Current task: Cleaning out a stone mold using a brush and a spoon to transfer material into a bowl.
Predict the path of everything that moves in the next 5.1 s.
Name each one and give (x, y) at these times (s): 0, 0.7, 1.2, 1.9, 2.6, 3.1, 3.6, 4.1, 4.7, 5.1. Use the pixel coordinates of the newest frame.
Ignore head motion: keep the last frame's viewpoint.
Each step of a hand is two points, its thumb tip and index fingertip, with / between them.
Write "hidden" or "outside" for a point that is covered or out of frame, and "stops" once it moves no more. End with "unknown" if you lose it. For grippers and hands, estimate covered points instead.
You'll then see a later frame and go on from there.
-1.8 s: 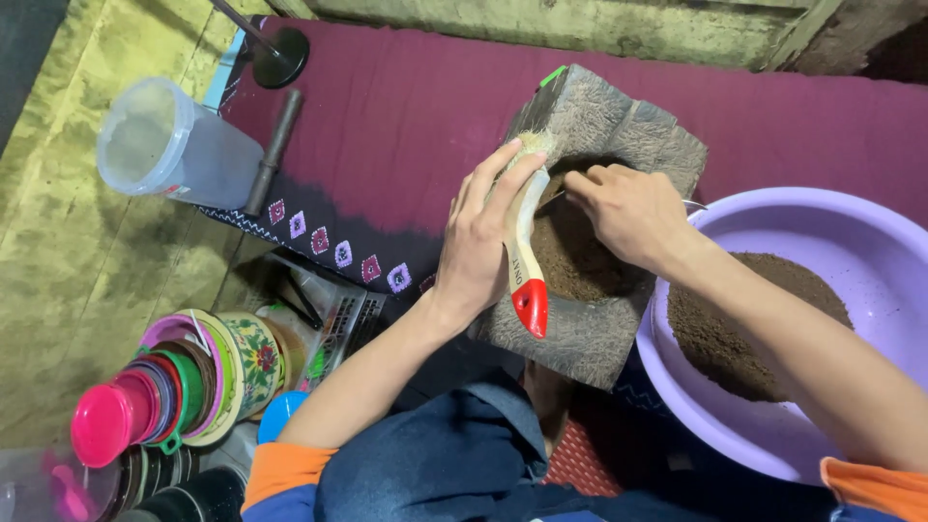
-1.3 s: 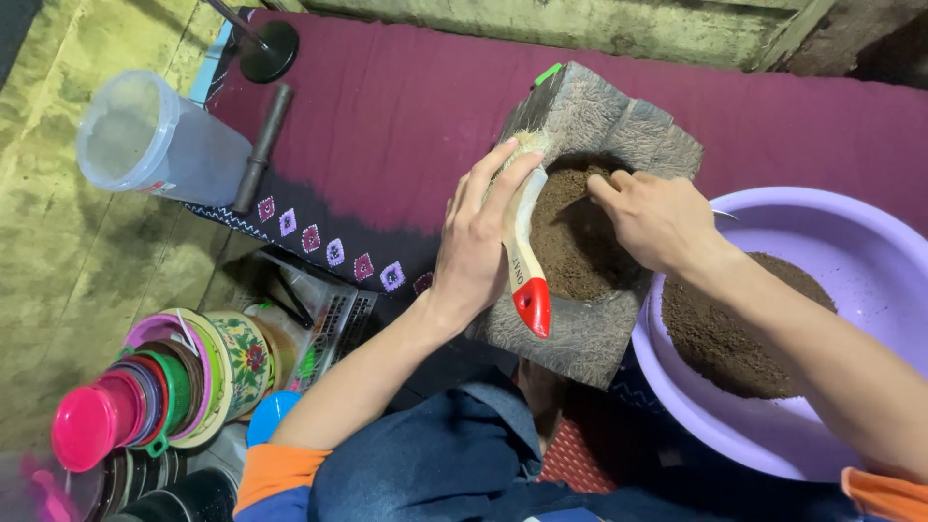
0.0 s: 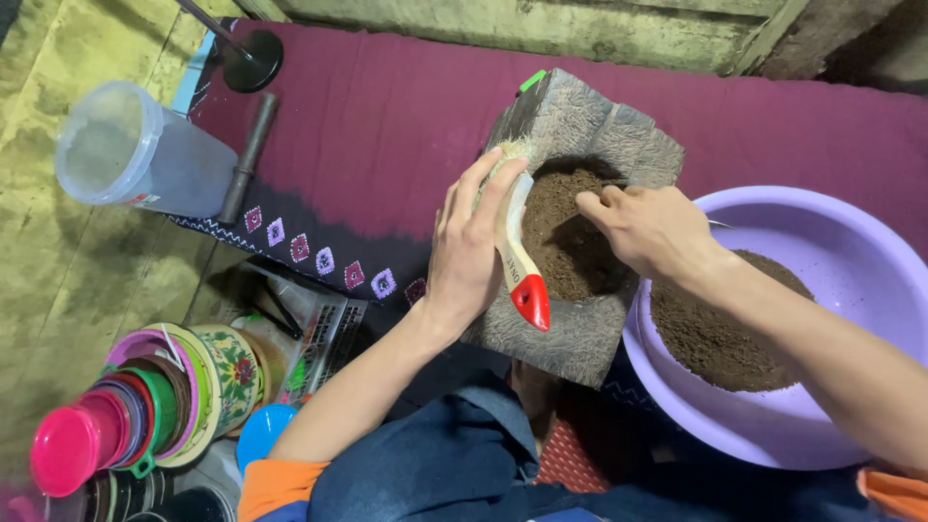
paintbrush with red-tipped handle: (513, 238) (514, 237) (510, 230) (519, 217) (521, 213) (513, 213) (508, 207) (505, 217) stops
metal spoon: (579, 219) (570, 216) (577, 237) outside (926, 404) (901, 372) (602, 165) (614, 227) (611, 235) (602, 227)
left hand: (519, 207)/(527, 155) (519, 211)/(528, 156) (522, 208)/(526, 154) (537, 219)/(536, 159) (541, 220)/(537, 159) (531, 223)/(528, 162) (524, 210)/(518, 157) stops
right hand: (609, 210)/(601, 204) (601, 208)/(590, 202) (606, 233)/(599, 224) outside (910, 404)/(901, 398) (902, 389)/(909, 359) (640, 166)/(623, 148) (646, 232)/(629, 207) (646, 235)/(627, 218) (641, 223)/(622, 213)

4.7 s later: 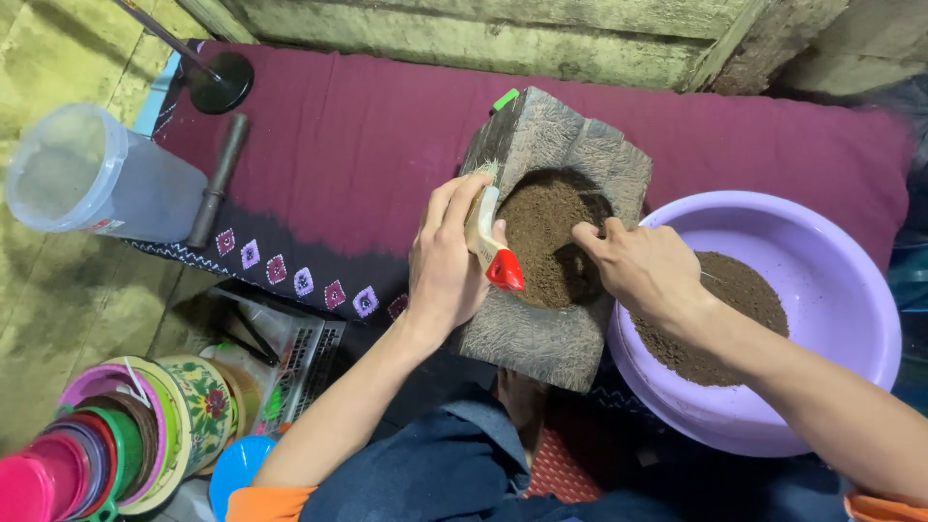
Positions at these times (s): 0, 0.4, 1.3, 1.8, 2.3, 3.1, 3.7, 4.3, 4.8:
metal spoon: (583, 244) (575, 237) (578, 224) (574, 239) (539, 207) (554, 209) (555, 215) (569, 214) (570, 239)
right hand: (616, 243)/(597, 227) (610, 232)/(592, 223) (615, 232)/(607, 221) (606, 234)/(598, 231) (573, 208)/(563, 201) (600, 212)/(580, 200) (599, 217)/(589, 209) (601, 215)/(596, 204) (613, 247)/(601, 230)

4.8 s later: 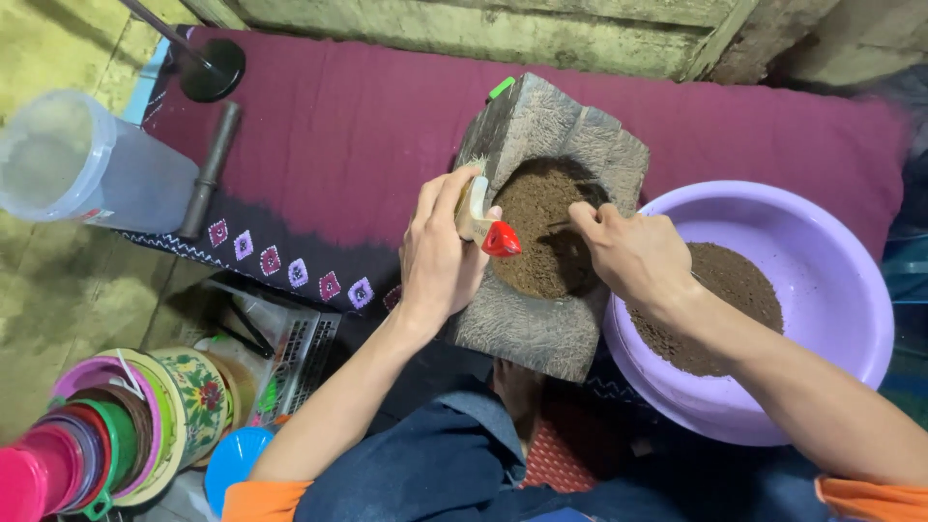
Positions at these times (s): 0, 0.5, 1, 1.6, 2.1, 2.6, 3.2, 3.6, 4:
metal spoon: (567, 225) (561, 221) (565, 196) (555, 182) (561, 202) (551, 210) (551, 192) (562, 186) (543, 212)
right hand: (610, 233)/(598, 216) (602, 223)/(588, 204) (605, 199)/(597, 182) (596, 188)/(588, 170) (604, 204)/(598, 191) (589, 217)/(582, 207) (588, 203)/(582, 189) (600, 205)/(588, 190) (581, 221)/(573, 209)

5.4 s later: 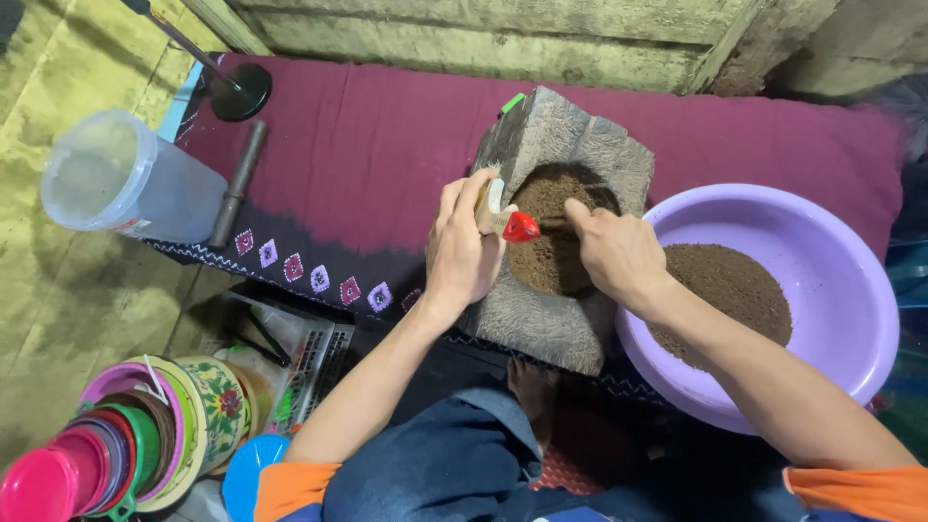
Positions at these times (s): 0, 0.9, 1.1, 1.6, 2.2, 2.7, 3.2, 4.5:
metal spoon: (557, 222) (548, 234) (552, 232) (544, 242) (548, 241) (546, 237) (539, 221) (539, 243)
right hand: (594, 226)/(582, 218) (590, 233)/(581, 221) (594, 231)/(585, 221) (589, 242)/(578, 235) (590, 243)/(578, 238) (590, 242)/(578, 231) (575, 232)/(564, 225) (583, 246)/(568, 240)

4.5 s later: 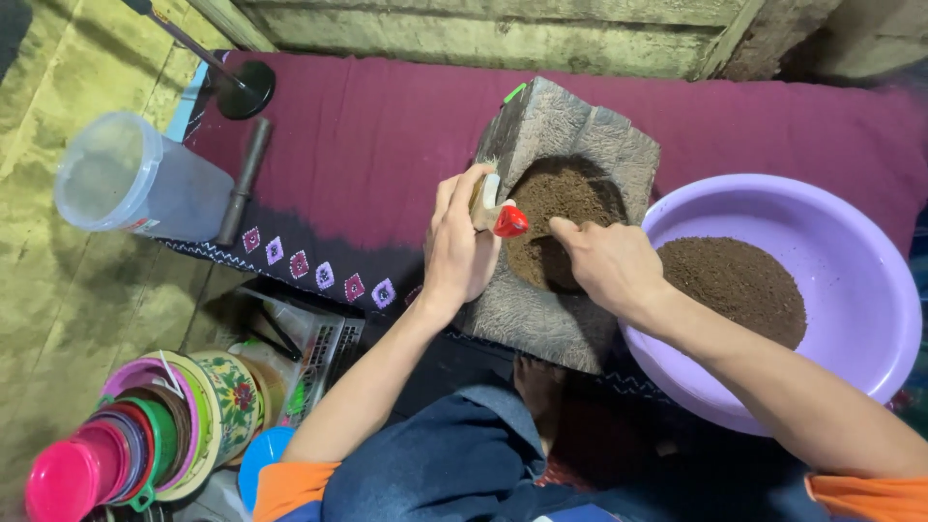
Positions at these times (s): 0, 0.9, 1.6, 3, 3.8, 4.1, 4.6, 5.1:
metal spoon: (544, 238) (536, 210) (534, 234) (546, 218) (531, 203) (532, 256) (516, 250) (521, 245)
right hand: (589, 241)/(573, 234) (569, 222)/(550, 209) (569, 241)/(557, 234) (581, 227)/(569, 223) (549, 214)/(549, 215) (576, 253)/(550, 248) (561, 248)/(543, 248) (568, 244)/(551, 241)

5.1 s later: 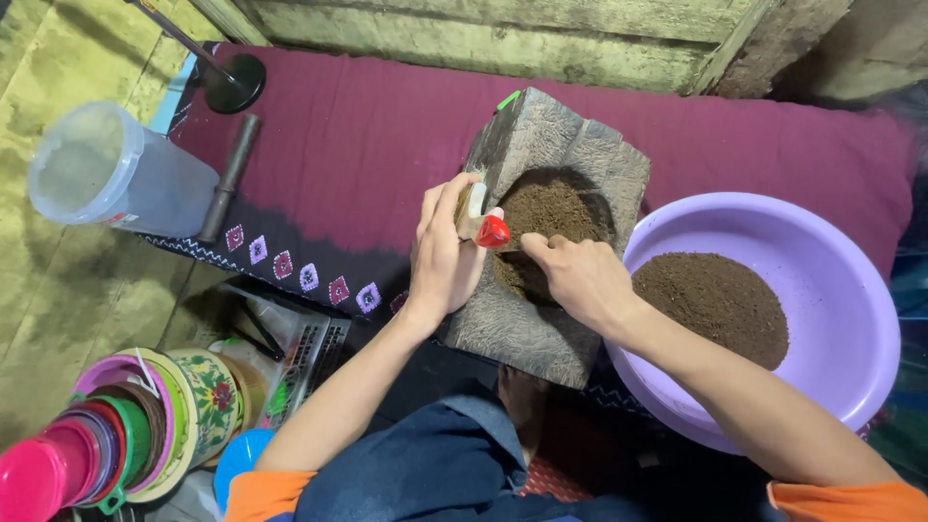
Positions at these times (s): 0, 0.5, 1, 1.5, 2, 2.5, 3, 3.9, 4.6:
metal spoon: (512, 251) (512, 248) (518, 224) (520, 205) (534, 193) (534, 207) (528, 233) (513, 236) (510, 256)
right hand: (560, 251)/(542, 248) (557, 251)/(538, 248) (534, 230)/(531, 234) (537, 220)/(536, 222) (552, 208)/(555, 211) (551, 219)/(556, 219) (555, 241)/(547, 238) (544, 249)/(534, 245) (554, 264)/(540, 256)

